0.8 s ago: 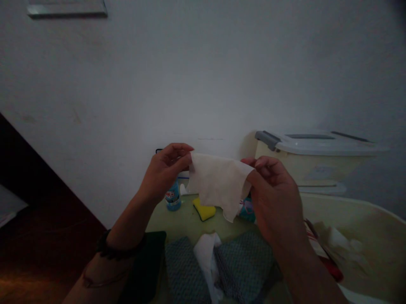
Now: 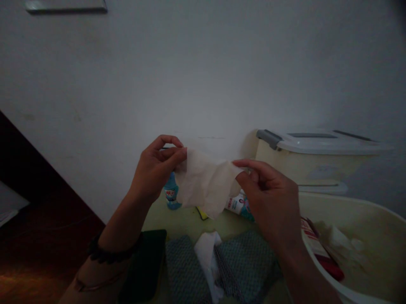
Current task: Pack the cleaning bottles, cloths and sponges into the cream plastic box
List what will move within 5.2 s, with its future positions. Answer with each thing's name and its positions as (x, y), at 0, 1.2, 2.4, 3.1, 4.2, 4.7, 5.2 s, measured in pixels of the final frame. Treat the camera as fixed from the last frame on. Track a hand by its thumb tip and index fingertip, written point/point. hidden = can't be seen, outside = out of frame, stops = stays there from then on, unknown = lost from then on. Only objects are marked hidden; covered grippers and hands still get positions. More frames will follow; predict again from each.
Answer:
white disposable glove: (207, 181) (210, 178) (211, 177) (210, 177) (202, 172) (201, 174) (198, 169)
left hand: (190, 152)/(181, 149) (190, 155)/(181, 149) (194, 155)/(190, 159) (191, 150)/(190, 158) (182, 144)/(182, 150) (182, 144)/(180, 149) (187, 152)/(186, 158)
right hand: (238, 174)/(232, 166) (233, 170)/(234, 157) (234, 170)/(233, 160) (236, 169)/(239, 151) (219, 186)/(233, 150) (220, 187)/(232, 153) (219, 180)/(226, 160)

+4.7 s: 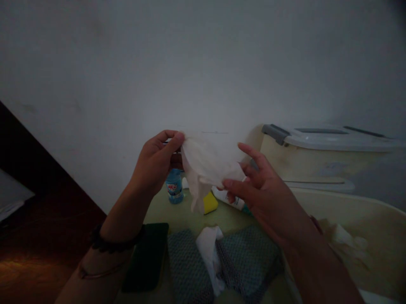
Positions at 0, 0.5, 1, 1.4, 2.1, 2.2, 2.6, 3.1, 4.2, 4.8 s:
white disposable glove: (206, 167) (203, 162) (212, 174) (218, 170) (219, 167) (218, 168) (221, 163) (215, 170) stops
left hand: (186, 136)/(184, 141) (191, 144)/(191, 150) (195, 150)/(195, 156) (199, 150)/(200, 152) (198, 143)/(200, 143) (198, 144)/(198, 144) (198, 143)/(197, 146) (200, 149)/(197, 132) (199, 151)/(200, 143) (198, 148)/(197, 145)
right hand: (225, 181)/(237, 147) (223, 174)/(230, 155) (236, 166)/(238, 147) (242, 165)/(244, 145) (248, 163)/(247, 149) (249, 163)/(248, 146) (249, 163)/(251, 140) (243, 166)/(244, 144) (242, 165)/(245, 146) (244, 164)/(241, 153)

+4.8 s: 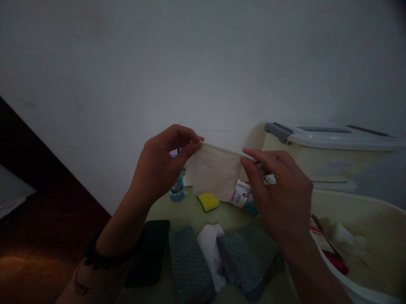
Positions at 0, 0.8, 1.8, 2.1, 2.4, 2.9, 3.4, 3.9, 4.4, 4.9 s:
white disposable glove: (216, 171) (214, 173) (211, 185) (213, 181) (215, 181) (225, 190) (218, 186) (209, 188) (208, 190) (208, 194)
left hand: (200, 146)/(199, 143) (198, 152)/(197, 141) (209, 163)/(202, 158) (209, 169)/(204, 159) (206, 159)/(208, 163) (213, 172)/(215, 167) (212, 169)/(210, 174) (212, 170)/(209, 174) (213, 171)/(213, 175) (213, 176)/(220, 177)
right hand: (246, 162)/(244, 152) (239, 165)/(236, 154) (227, 173)/(234, 164) (230, 172)/(233, 159) (233, 168)/(233, 158) (238, 163)/(235, 164) (231, 169)/(229, 170) (219, 180)/(216, 178) (217, 183)/(212, 175) (217, 181)/(222, 175)

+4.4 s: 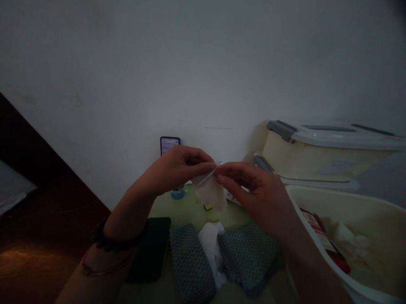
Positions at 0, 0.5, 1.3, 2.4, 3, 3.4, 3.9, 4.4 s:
white disposable glove: (211, 187) (210, 191) (211, 196) (210, 196) (219, 203) (223, 200) (224, 188) (225, 190)
left hand: (216, 168)/(216, 172) (216, 173)/(222, 174) (215, 189)/(219, 175) (218, 170)/(221, 171) (219, 174)/(222, 174) (223, 190)/(225, 169) (226, 196)/(228, 177) (225, 204)/(238, 181)
right hand: (219, 180)/(215, 172) (220, 178)/(225, 172) (222, 181)/(229, 178) (223, 176)/(224, 178) (225, 175)/(222, 177) (234, 168)/(230, 172) (251, 156)/(249, 159) (245, 160)/(246, 157)

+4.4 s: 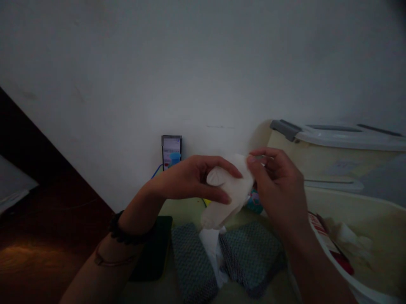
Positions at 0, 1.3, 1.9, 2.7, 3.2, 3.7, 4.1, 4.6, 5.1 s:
white disposable glove: (228, 189) (221, 182) (210, 189) (207, 195) (206, 198) (216, 188) (212, 190) (212, 193) (229, 203)
left hand: (228, 204)/(242, 180) (186, 152)/(189, 145) (175, 137)/(161, 126) unknown
right hand: (248, 159)/(249, 157) (230, 164)/(230, 160) (213, 176)/(212, 173) (210, 179)/(209, 176) (208, 180)/(207, 177) (223, 169)/(221, 166) (220, 171)/(217, 170) (222, 191)/(216, 192) (239, 189)/(238, 189)

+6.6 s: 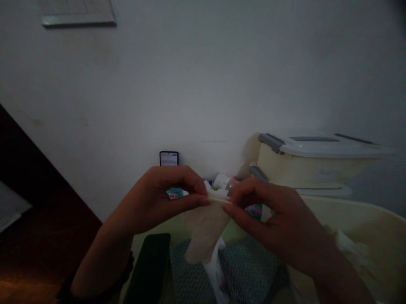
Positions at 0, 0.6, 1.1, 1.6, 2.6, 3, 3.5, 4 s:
white disposable glove: (207, 224) (208, 222) (213, 217) (216, 203) (213, 192) (221, 201) (217, 199) (231, 187)
left hand: (203, 202)/(202, 199) (208, 189)/(205, 183) (205, 192)/(205, 189) (222, 215)/(223, 195) (220, 198)/(220, 188) (226, 201)/(229, 195) (224, 198)/(226, 201) (226, 212)/(229, 209)
right hand: (227, 208)/(231, 210) (225, 198)/(231, 194) (226, 200)/(233, 198) (236, 186)/(246, 182) (228, 178)/(221, 171) (233, 174)/(232, 164) (226, 177)/(214, 178) (241, 169)/(227, 165)

